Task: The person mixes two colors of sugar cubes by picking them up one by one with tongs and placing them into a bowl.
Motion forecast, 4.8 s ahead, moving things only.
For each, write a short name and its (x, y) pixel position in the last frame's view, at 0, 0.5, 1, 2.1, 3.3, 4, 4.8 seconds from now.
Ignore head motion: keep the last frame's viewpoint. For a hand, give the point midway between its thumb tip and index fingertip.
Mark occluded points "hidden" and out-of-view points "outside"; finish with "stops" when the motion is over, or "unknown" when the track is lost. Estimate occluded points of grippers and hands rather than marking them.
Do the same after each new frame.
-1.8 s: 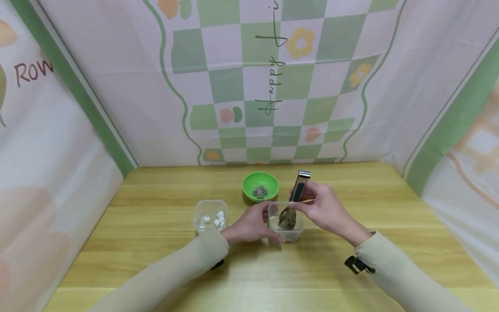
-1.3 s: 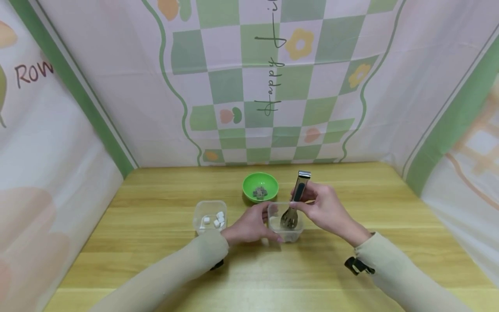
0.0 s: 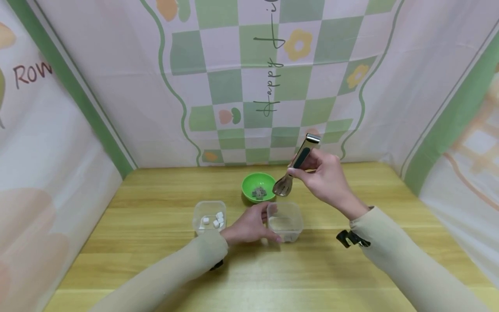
metal tongs with dark grips: (297, 165) (284, 162) (280, 163) (309, 182) (299, 200) stops
right hand: (300, 168) (289, 163) (286, 163) (313, 184) (303, 205) (300, 200) (301, 201)

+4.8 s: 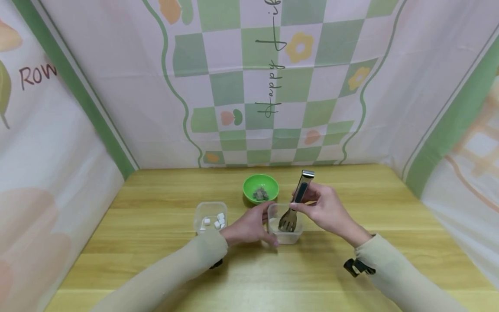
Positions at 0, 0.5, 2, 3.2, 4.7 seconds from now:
metal tongs with dark grips: (297, 200) (301, 191) (290, 163) (291, 199) (294, 197)
right hand: (302, 202) (304, 193) (295, 164) (296, 205) (299, 199)

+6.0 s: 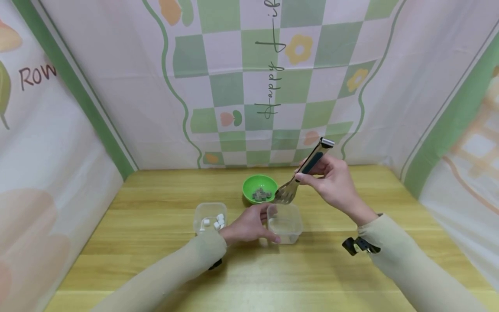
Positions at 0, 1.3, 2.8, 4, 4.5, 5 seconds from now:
metal tongs with dark grips: (305, 170) (290, 164) (297, 200) (298, 200) (299, 196) (301, 183)
right hand: (308, 173) (294, 165) (302, 204) (303, 203) (304, 198) (306, 184)

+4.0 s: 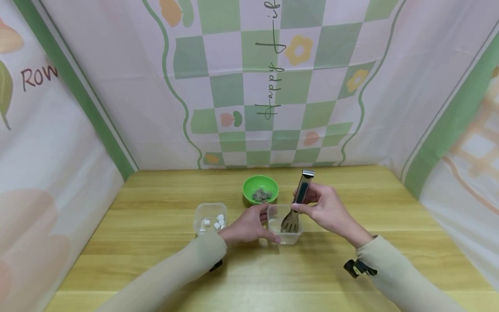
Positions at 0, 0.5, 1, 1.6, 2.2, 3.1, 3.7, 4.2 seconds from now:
metal tongs with dark grips: (299, 200) (300, 197) (301, 183) (295, 166) (283, 162) (301, 164) (330, 182) (348, 198)
right hand: (303, 203) (304, 198) (306, 184) (298, 167) (288, 161) (305, 163) (332, 182) (348, 198)

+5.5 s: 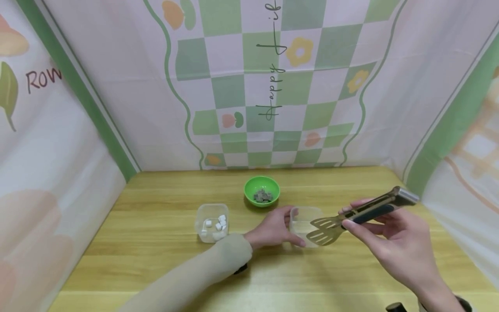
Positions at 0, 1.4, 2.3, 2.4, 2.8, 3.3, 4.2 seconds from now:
metal tongs with dark grips: (363, 215) (365, 226) (361, 224) (360, 224) (355, 221) (348, 215) (340, 213)
clear plastic container: (307, 227) (321, 226) stops
left hand: (313, 226) (325, 225) (285, 207) (279, 206) (250, 198) (219, 198) (214, 221)
right hand: (360, 217) (357, 231) (356, 227) (356, 227) (352, 223) (347, 217) (340, 212)

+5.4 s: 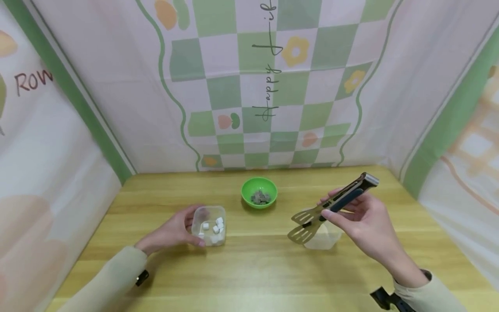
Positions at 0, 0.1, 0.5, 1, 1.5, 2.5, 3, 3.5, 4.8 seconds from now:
metal tongs with dark grips: (334, 207) (334, 207) (332, 204) (327, 200) (309, 192) (263, 183) (244, 184) (234, 189) (226, 196)
clear plastic container with white sugar cubes: (209, 226) (210, 226) (212, 226) (216, 227) (216, 226) (221, 225) stops
left hand: (217, 224) (218, 225) (220, 225) (224, 225) (225, 224) (228, 223) stops
right hand: (336, 204) (337, 203) (335, 202) (330, 198) (313, 191) (266, 184) (249, 186) (240, 189) (232, 197)

